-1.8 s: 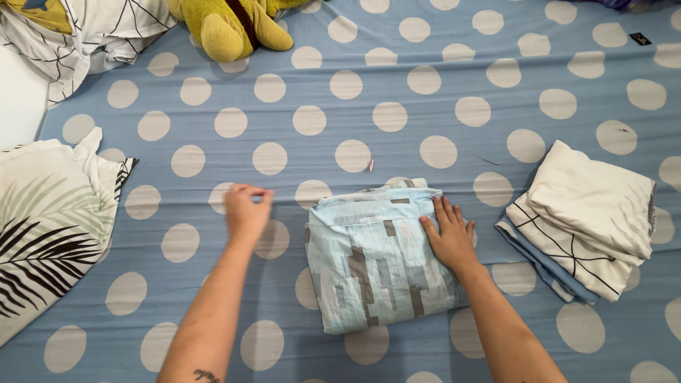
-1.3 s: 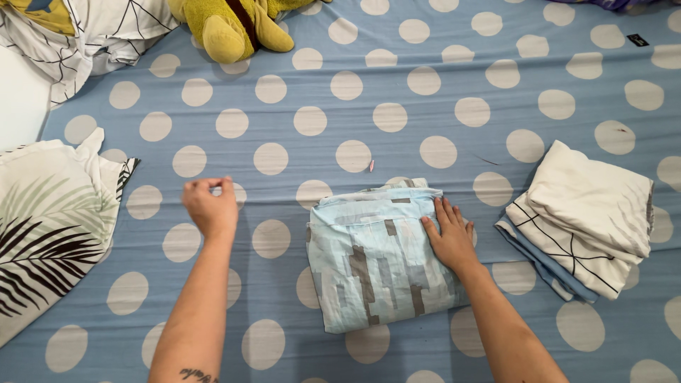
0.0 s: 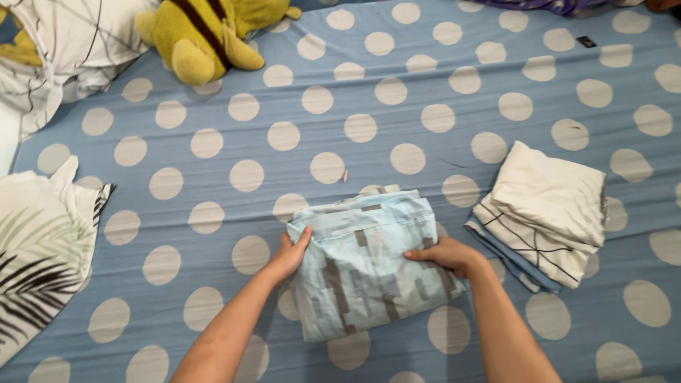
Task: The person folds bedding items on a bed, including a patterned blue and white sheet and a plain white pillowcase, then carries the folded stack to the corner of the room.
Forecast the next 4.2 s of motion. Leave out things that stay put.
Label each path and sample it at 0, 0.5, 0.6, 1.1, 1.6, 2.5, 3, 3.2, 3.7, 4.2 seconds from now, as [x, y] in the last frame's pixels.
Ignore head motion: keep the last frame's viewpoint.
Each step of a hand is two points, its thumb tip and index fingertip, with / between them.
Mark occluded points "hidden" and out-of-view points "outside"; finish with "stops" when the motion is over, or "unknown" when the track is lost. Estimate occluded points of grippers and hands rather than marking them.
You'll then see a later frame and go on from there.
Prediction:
folded light blue patterned sheet: [370, 264] [402, 216] [422, 195] [442, 188] [387, 207] [397, 203] stops
stack of folded pillowcases, white on top: [543, 211] [543, 211] [543, 211] [543, 211] [543, 211] [537, 216] [535, 214] [544, 210] [549, 183] [473, 135]
left hand: [309, 228]/[292, 229] [318, 169]/[348, 184] [328, 163]/[362, 173] [380, 192]/[370, 163] [341, 205]/[320, 183] [444, 247]/[437, 213] [440, 248]/[433, 214] [437, 249]/[431, 216] [402, 219]/[406, 208] [333, 204]/[348, 206]
right hand: [406, 256]/[418, 244] [461, 208]/[454, 198] [489, 193]/[479, 183] [507, 191]/[510, 182] [492, 215]/[502, 199] [519, 263]/[517, 239] [501, 261]/[510, 224] [529, 244]/[526, 219] [581, 201]/[575, 187] [476, 205]/[473, 180]

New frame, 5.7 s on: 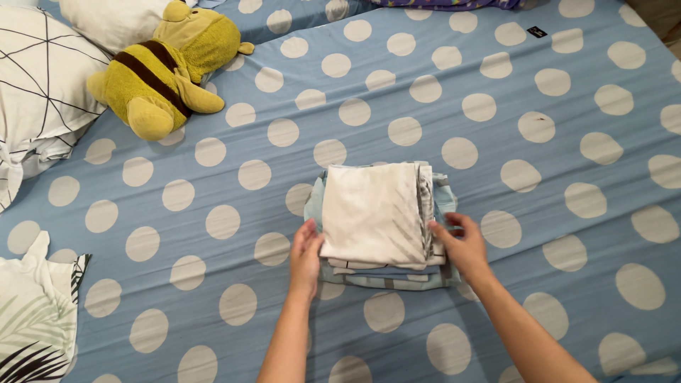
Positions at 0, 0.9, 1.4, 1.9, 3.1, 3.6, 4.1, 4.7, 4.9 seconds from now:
folded light blue patterned sheet: [383, 280] [379, 289] [381, 288] [379, 290] outside outside hidden hidden hidden
stack of folded pillowcases, white on top: [378, 216] [379, 222] [380, 214] [383, 192] outside outside hidden hidden hidden
left hand: [324, 237]/[316, 217] [339, 234]/[338, 239] [337, 229]/[340, 226] [324, 210]/[328, 207] outside/[591, 39] outside unknown
right hand: [431, 225]/[447, 215] [414, 241]/[420, 239] [423, 238]/[427, 234] [443, 222]/[440, 219] outside outside unknown

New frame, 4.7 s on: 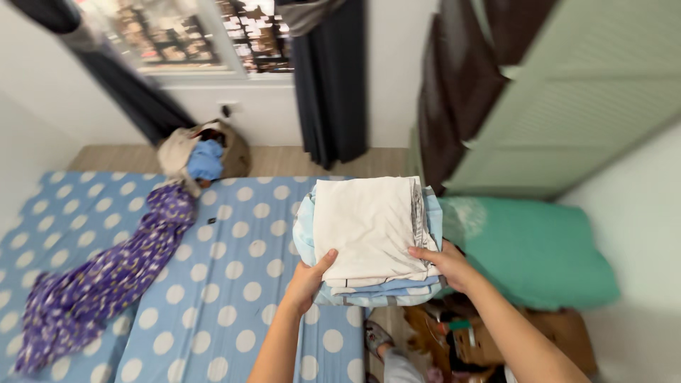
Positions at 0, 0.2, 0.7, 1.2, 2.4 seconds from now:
folded light blue patterned sheet: [372, 299] [393, 309] [434, 251] [512, 311] outside
stack of folded pillowcases, white on top: [370, 232] [399, 240] [497, 295] [549, 382] [550, 361]
left hand: [333, 250]/[331, 246] [358, 254]/[356, 250] [453, 295]/[443, 281] [497, 340]/[486, 337] [532, 347]/[531, 327]
right hand: [411, 250]/[411, 243] [441, 268]/[440, 253] [569, 324]/[556, 309] outside outside

